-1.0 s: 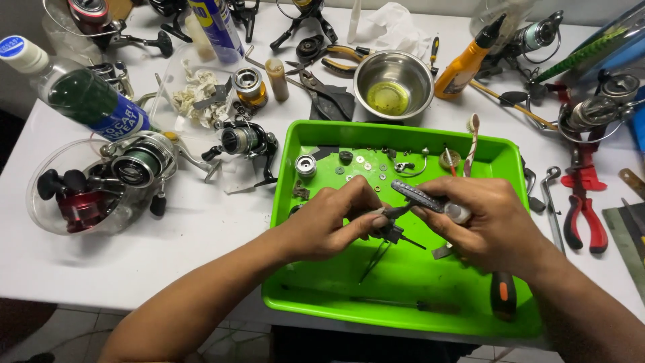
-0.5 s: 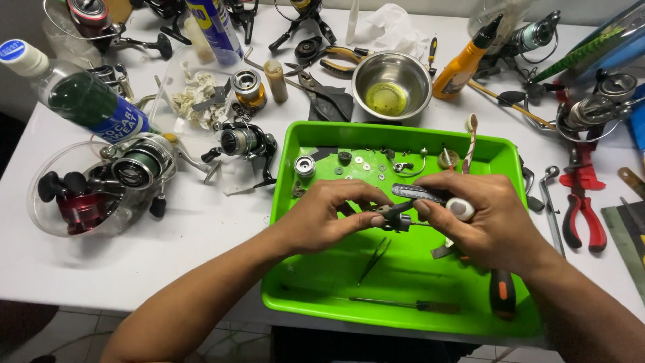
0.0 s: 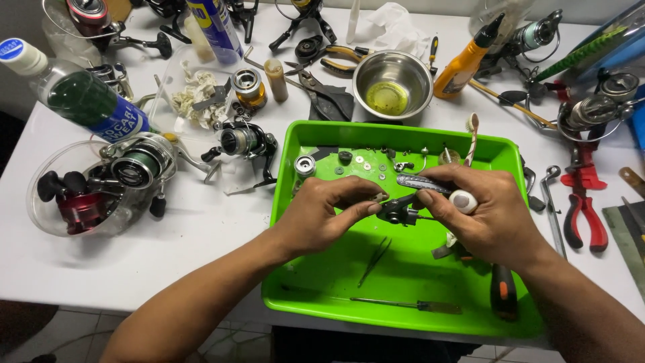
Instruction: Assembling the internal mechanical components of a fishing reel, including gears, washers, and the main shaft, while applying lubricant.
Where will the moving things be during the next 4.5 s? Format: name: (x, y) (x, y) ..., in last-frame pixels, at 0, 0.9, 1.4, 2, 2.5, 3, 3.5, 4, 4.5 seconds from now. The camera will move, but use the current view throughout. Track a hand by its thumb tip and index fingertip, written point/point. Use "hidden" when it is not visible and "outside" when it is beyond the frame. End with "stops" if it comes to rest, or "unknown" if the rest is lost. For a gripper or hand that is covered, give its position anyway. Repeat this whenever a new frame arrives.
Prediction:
dark gray fishing reel body: (400, 210) (411, 224) (412, 222) (410, 211) (410, 207) (408, 211) (410, 236) (390, 234) (378, 203)
small silver reel cover piece: (378, 200) (375, 205) (367, 196) (309, 136) (312, 142) (315, 147) (317, 151) stops
white-handled screwdriver: (462, 203) (485, 192) (481, 191) (468, 192) (462, 194) (470, 192) (472, 193) (460, 193) (458, 197)
left hand: (380, 210)/(382, 198) (371, 208)/(388, 197) (360, 195)/(378, 185) (302, 136)/(316, 124) (320, 148)/(324, 121) (321, 150)/(318, 125) (395, 229)/(406, 212) (390, 219)/(388, 220) (369, 189)/(366, 194)
right hand: (422, 197)/(417, 179) (450, 193)/(433, 184) (444, 192)/(429, 183) (431, 192)/(423, 182) (424, 194)/(420, 181) (432, 192)/(422, 182) (430, 191)/(426, 199) (424, 184)/(402, 175) (420, 196)/(408, 179)

